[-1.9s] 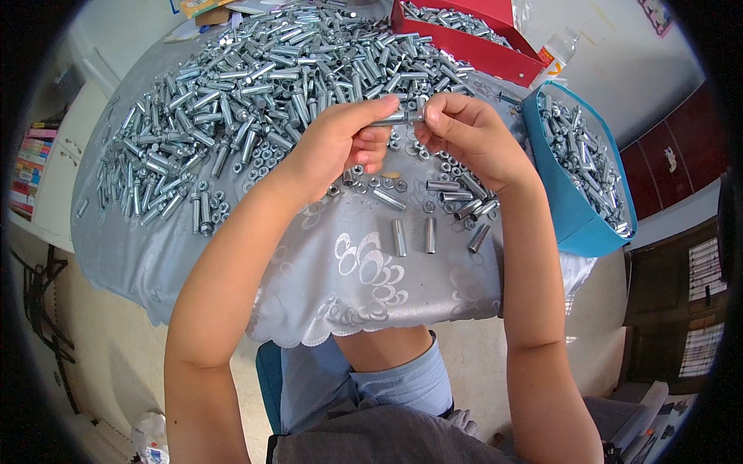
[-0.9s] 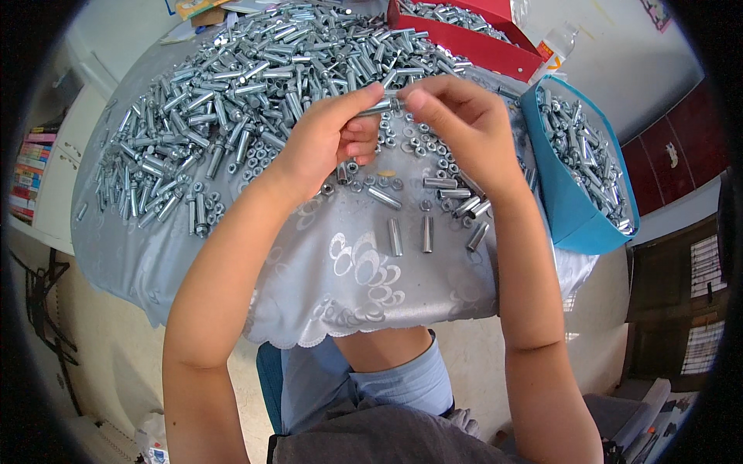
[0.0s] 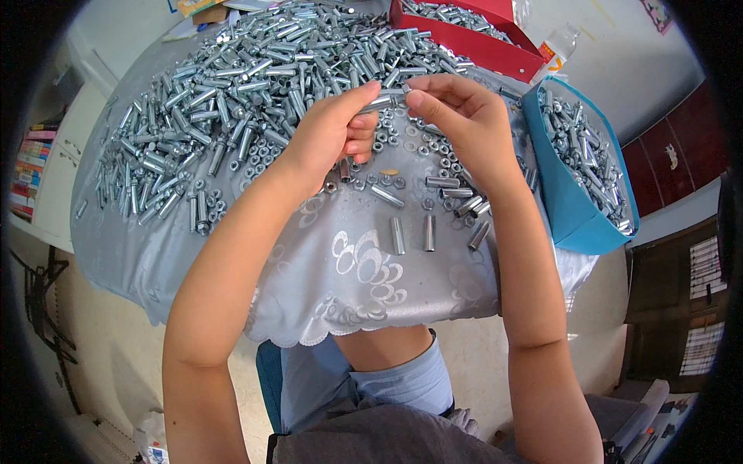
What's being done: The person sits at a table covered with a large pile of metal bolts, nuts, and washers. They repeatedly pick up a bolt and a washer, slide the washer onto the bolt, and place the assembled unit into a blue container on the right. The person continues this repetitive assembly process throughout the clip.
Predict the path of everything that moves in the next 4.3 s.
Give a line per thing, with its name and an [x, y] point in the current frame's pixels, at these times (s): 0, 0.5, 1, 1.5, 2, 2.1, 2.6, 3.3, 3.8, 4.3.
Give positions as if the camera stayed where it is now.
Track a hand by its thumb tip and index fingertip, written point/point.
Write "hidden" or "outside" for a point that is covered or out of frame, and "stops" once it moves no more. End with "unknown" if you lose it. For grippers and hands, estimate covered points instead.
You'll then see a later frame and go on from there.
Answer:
silver sleeve anchor bolt: [375, 104] [371, 104] [377, 107] [378, 106] [380, 109] [381, 110] [385, 112] [395, 114] [402, 115] [301, 37]
left hand: [375, 81]/[346, 125] [371, 80]/[340, 123] [379, 82]/[345, 125] [377, 84]/[343, 125] [381, 85]/[347, 128] [381, 86]/[347, 128] [382, 88]/[349, 129] [400, 96]/[377, 145] [403, 103]/[382, 136] [295, 20]/[330, 44]
right hand: [413, 100]/[412, 87] [407, 104]/[402, 97] [408, 121]/[410, 99] [407, 136]/[410, 105] [408, 129]/[409, 110] [410, 113]/[411, 103] [408, 111]/[410, 112] [405, 112]/[413, 164] [410, 93]/[420, 140] [462, 61]/[445, 74]

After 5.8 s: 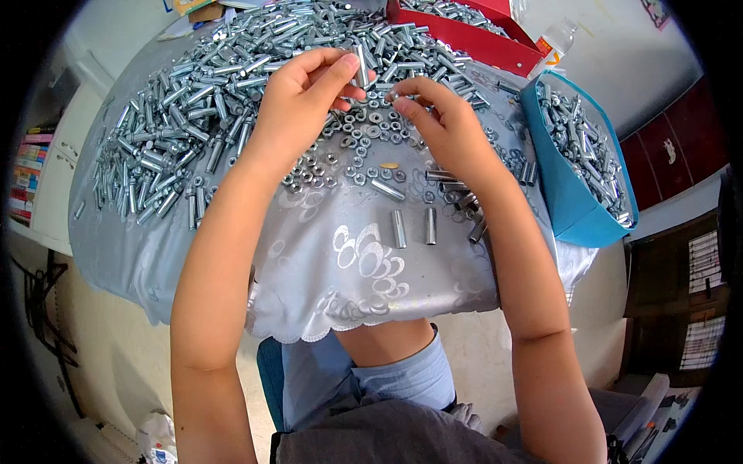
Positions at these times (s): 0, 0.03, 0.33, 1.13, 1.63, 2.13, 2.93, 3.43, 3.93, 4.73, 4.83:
silver metal sleeve: [361, 65] [362, 62] [384, 71] [399, 85] [389, 90] [334, 74] [344, 78] [357, 104] [358, 106] [346, 100] [335, 98]
silver threaded bolt: [392, 99] [393, 96] [385, 121] [406, 73] [401, 87] [356, 66] [364, 70] [375, 102] [376, 104] hidden hidden
flat metal washer: hidden hidden hidden hidden hidden hidden [382, 132] [386, 107] [385, 107] hidden hidden
left hand: [351, 61]/[362, 63] [351, 59]/[364, 60] [376, 73]/[385, 63] [391, 102]/[391, 82] [380, 92]/[382, 99] [315, 62]/[328, 86] [323, 66]/[326, 102] [337, 80]/[328, 119] [339, 86]/[323, 121] [398, 83]/[391, 110] [386, 81]/[383, 109]
right hand: [401, 108]/[396, 98] [401, 106]/[396, 97] [390, 111]/[381, 101] [415, 84]/[397, 73] [416, 83]/[399, 86] [395, 110]/[396, 100] [387, 133]/[389, 122] [390, 106]/[384, 99] [392, 110]/[391, 102] [419, 90]/[422, 60] [422, 100]/[424, 75]

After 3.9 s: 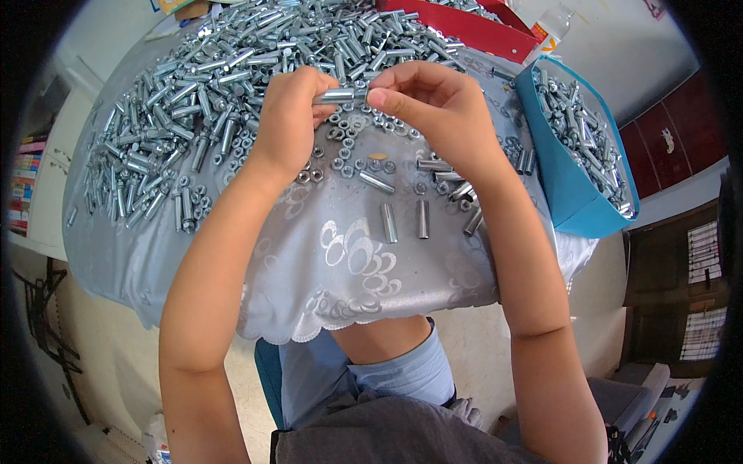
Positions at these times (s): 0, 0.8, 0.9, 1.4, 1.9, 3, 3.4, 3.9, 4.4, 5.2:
silver metal sleeve: [334, 95] [325, 89] [314, 87] [321, 93] [323, 96] [324, 98] [330, 98] [337, 99] stops
flat metal washer: [368, 95] hidden hidden hidden hidden hidden hidden hidden [359, 100] [354, 103]
small lock washer: hidden hidden hidden hidden hidden [387, 95] [380, 98] [374, 98] [370, 97] [365, 100]
left hand: [320, 76]/[304, 113] [381, 70]/[376, 98] [368, 68]/[367, 98] [370, 82]/[372, 101] [371, 91]/[370, 114] [375, 84]/[368, 112] [369, 81]/[361, 114] [368, 86]/[369, 113] [360, 75]/[363, 103] [356, 82]/[357, 107]
right hand: [376, 99]/[375, 90] [403, 75]/[406, 44] [408, 86]/[409, 61] [426, 122]/[427, 117] [427, 124]/[423, 115] [394, 99]/[397, 102] [385, 98]/[383, 106] [380, 97]/[387, 101] [378, 91]/[376, 93] [374, 97]/[372, 96]

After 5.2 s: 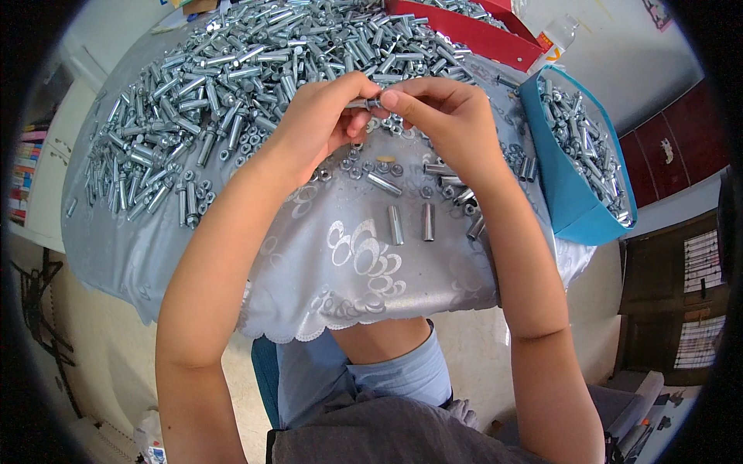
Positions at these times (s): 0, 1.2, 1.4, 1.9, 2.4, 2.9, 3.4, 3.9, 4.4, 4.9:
silver hex nut: hidden [402, 124] [400, 112] [380, 91] [384, 102] [376, 98] [371, 92] [376, 97] [379, 99] [381, 102]
left hand: [370, 84]/[370, 109] [382, 83]/[374, 108] [380, 84]/[373, 109] [374, 76]/[359, 109] [367, 77]/[346, 123] [361, 69]/[348, 112] [354, 63]/[336, 102] [365, 69]/[351, 112] [377, 85]/[356, 121] [370, 70]/[355, 115]
right hand: [388, 100]/[385, 98] [406, 131]/[415, 125] [404, 116]/[411, 110] [387, 107]/[393, 93] [393, 109]/[398, 108] [388, 115]/[392, 96] [386, 115]/[394, 88] [382, 128]/[389, 96] [392, 116]/[400, 88] [388, 118]/[400, 104]

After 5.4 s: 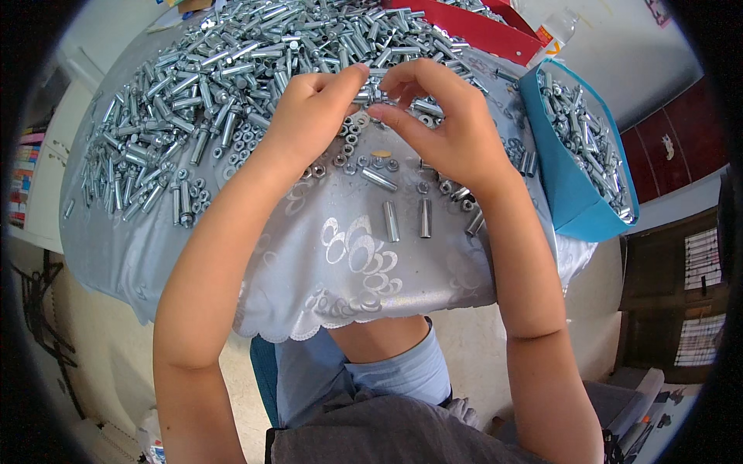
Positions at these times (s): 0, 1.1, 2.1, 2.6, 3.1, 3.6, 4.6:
silver metal sleeve: [380, 180] [380, 180] [380, 180] [380, 183] [397, 121] [338, 38] [373, 90]
silver threaded bolt: hidden hidden hidden hidden hidden [361, 92] [401, 109]
left hand: [366, 69]/[353, 109] [378, 65]/[352, 121] [398, 152]/[390, 133] [379, 198]/[377, 182] [388, 122]/[395, 120] [319, 34]/[338, 38] [374, 98]/[377, 72]
right hand: [381, 105]/[390, 89] [381, 96]/[379, 112] [437, 53]/[430, 69] [364, 119]/[352, 99] [361, 123]/[351, 108] [376, 100]/[374, 91] [407, 68]/[385, 68]

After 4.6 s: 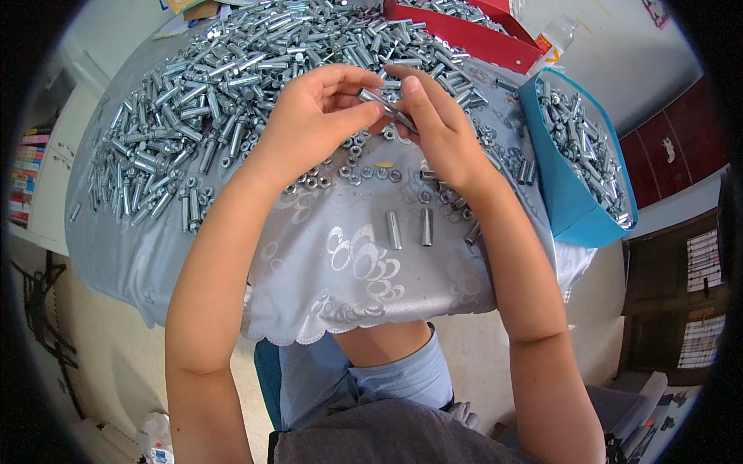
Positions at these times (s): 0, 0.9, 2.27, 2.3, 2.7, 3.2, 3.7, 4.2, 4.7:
silver metal sleeve: [376, 103] [400, 145] [337, 71] [338, 70] [353, 79] [370, 93] [373, 100] [368, 94] [367, 90]
silver threaded bolt: [403, 121] hidden [361, 62] [362, 61] [379, 71] [391, 92] [401, 98] [399, 93] hidden
flat metal washer: hidden hidden hidden hidden hidden [398, 93] [413, 98] [398, 94] [388, 84]
left hand: [377, 111]/[379, 85] [409, 165]/[396, 151] [331, 55]/[314, 101] [332, 54]/[315, 101] [348, 62]/[331, 107] [370, 74]/[338, 115] [369, 74]/[330, 121] [369, 66]/[329, 115] [367, 68]/[338, 115]
right hand: [408, 82]/[387, 81] [403, 116]/[408, 113] [409, 120]/[413, 117] [410, 125]/[413, 121] [413, 139]/[417, 129] [406, 89]/[400, 90] [422, 89]/[405, 93] [417, 89]/[405, 87] [395, 91]/[398, 81]

